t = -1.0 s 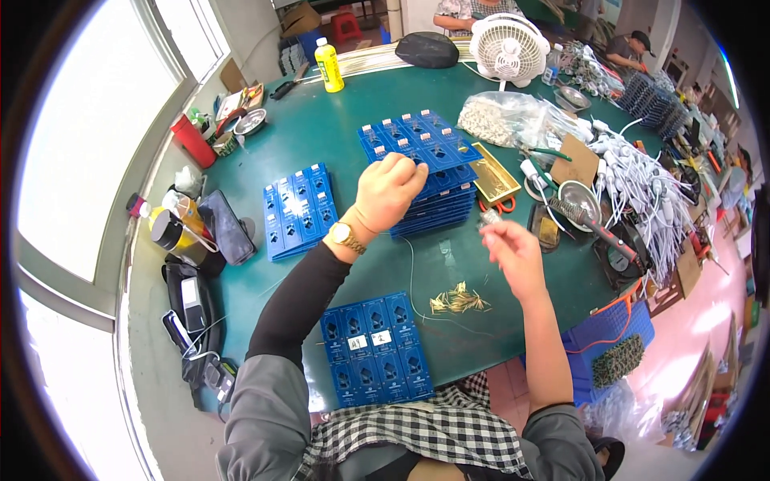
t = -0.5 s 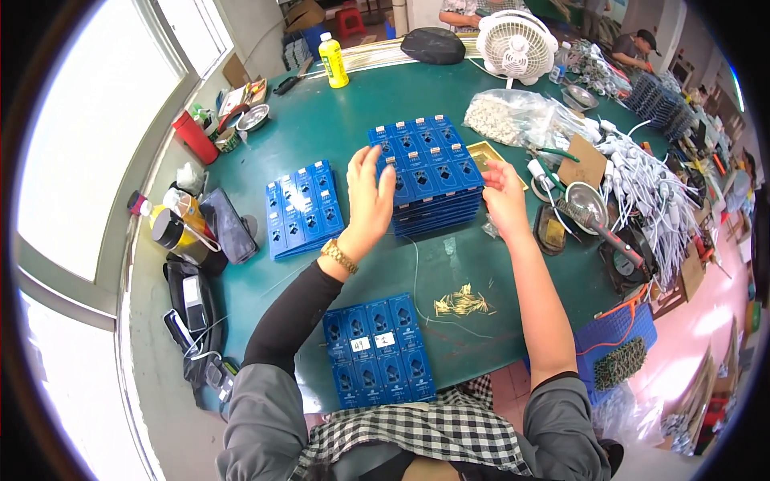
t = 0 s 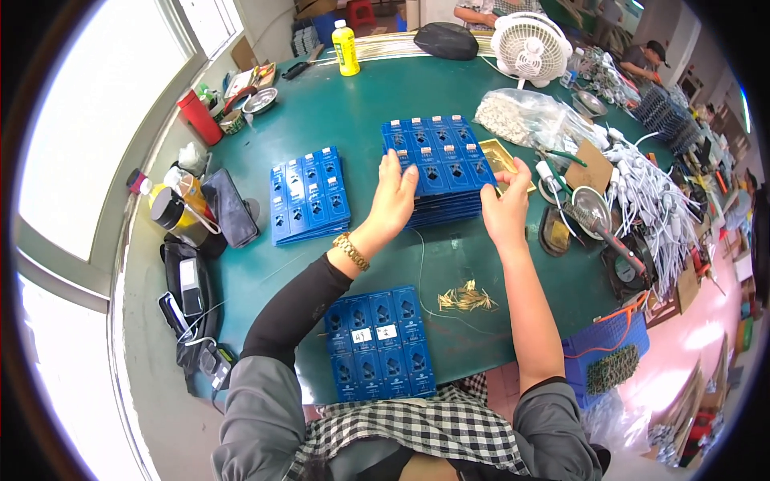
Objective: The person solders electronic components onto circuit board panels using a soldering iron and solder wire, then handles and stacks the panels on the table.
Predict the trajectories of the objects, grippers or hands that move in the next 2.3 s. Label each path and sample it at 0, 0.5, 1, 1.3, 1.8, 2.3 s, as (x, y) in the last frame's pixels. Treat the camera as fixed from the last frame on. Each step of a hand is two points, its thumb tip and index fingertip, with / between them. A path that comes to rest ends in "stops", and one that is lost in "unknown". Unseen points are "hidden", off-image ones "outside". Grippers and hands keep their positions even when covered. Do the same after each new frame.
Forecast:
blue circuit board panel: (308, 192) (308, 188) (304, 181) (291, 174) (232, 123) (325, 285)
thin solder wire: (420, 279) (420, 279) (418, 248) (382, 236) (339, 222) (386, 192)
left hand: (416, 170)/(394, 152) (322, 235)/(321, 197) (311, 215)/(319, 194) (275, 173)/(283, 155) (175, 177)/(183, 164) (253, 309)/(260, 294)
right hand: (490, 185)/(514, 161) (494, 262)/(494, 251) (456, 330)/(445, 310) (390, 266)/(380, 252) (377, 234)/(367, 211) (420, 330)/(395, 259)

